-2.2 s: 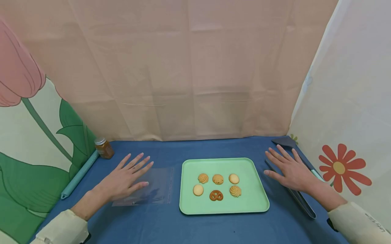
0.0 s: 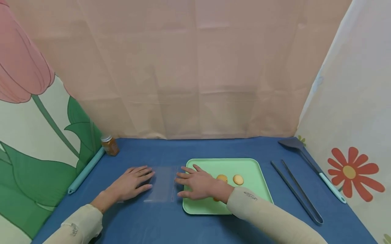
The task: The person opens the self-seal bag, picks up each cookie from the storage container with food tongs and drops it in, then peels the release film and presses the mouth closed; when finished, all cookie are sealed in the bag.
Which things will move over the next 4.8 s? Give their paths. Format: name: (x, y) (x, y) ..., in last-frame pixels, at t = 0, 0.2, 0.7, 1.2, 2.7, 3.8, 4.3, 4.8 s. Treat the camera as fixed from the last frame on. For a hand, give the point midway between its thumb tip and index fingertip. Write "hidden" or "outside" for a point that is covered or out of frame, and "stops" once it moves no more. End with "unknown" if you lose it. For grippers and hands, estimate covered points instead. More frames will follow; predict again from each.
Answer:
clear self-seal bag: (156, 184) (156, 184) (156, 184) (157, 183) (152, 177) stops
left hand: (150, 180) (150, 181) (152, 183) (152, 183) (144, 174) stops

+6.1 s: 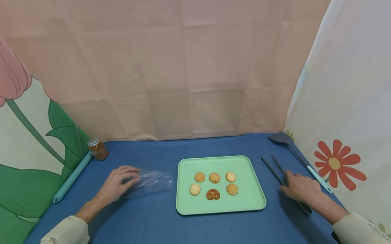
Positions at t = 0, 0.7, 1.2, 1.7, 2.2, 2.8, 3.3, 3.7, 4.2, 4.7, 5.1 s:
metal food tongs: (285, 182) (285, 182) (285, 180) (286, 176) (282, 168) (269, 161) (255, 164) (245, 167) (241, 170) (238, 172) (234, 174)
right hand: (281, 181) (286, 187) (287, 182) (288, 176) (281, 170) (267, 162) (254, 166) (246, 171) (243, 173) (240, 175) (236, 176)

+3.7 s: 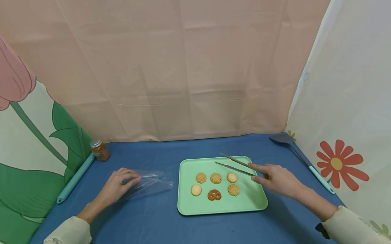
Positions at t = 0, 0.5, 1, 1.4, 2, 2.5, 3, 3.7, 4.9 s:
metal food tongs: (246, 167) (242, 170) (238, 172) (235, 174) (229, 177) (227, 179) stops
right hand: (247, 172) (244, 174) (241, 175) (237, 176) (232, 179) stops

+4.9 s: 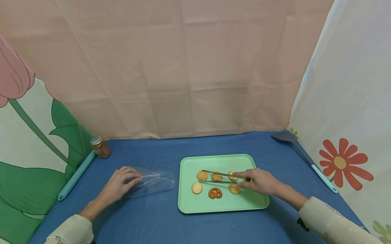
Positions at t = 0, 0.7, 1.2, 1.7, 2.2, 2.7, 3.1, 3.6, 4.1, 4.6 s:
metal food tongs: (229, 178) (229, 178) (228, 175) (220, 174) (208, 178) (202, 178) (201, 177) (201, 178) (192, 180) (183, 181)
swirled butter cookie: (202, 176) (203, 175) (202, 171) (193, 172) (181, 177) (174, 178) (173, 179) (174, 180) (166, 183) (157, 183)
right hand: (233, 180) (233, 180) (232, 177) (225, 177) (213, 179) (207, 180) (205, 179) (204, 179) (196, 182) (186, 181)

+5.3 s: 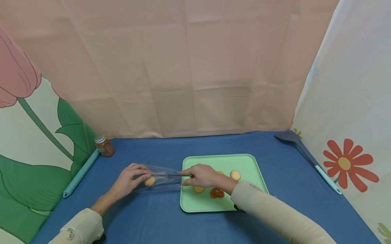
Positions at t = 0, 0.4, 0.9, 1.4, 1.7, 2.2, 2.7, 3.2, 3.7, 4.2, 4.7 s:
metal food tongs: (175, 178) (172, 177) (176, 177) (186, 175) (198, 173) (217, 174) (232, 177) (231, 185) (226, 189) stops
right hand: (177, 180) (174, 178) (180, 179) (191, 176) (202, 175) (223, 177) (238, 180) (238, 187) (233, 190) stops

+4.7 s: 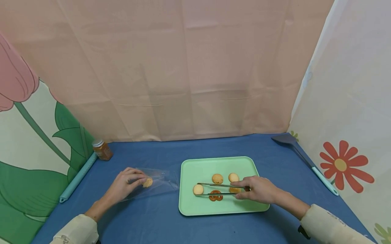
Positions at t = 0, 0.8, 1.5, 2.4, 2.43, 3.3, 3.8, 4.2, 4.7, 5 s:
metal food tongs: (224, 190) (225, 188) (222, 183) (211, 180) (210, 180) (202, 179) stops
pale round cookie: (198, 189) (199, 188) (196, 181) (183, 179) (182, 179) (175, 179) (177, 178) (177, 175) (176, 174) (175, 177)
right hand: (230, 191) (231, 190) (229, 185) (215, 182) (214, 182) (206, 180) (208, 179) (209, 177) (208, 176) (207, 179)

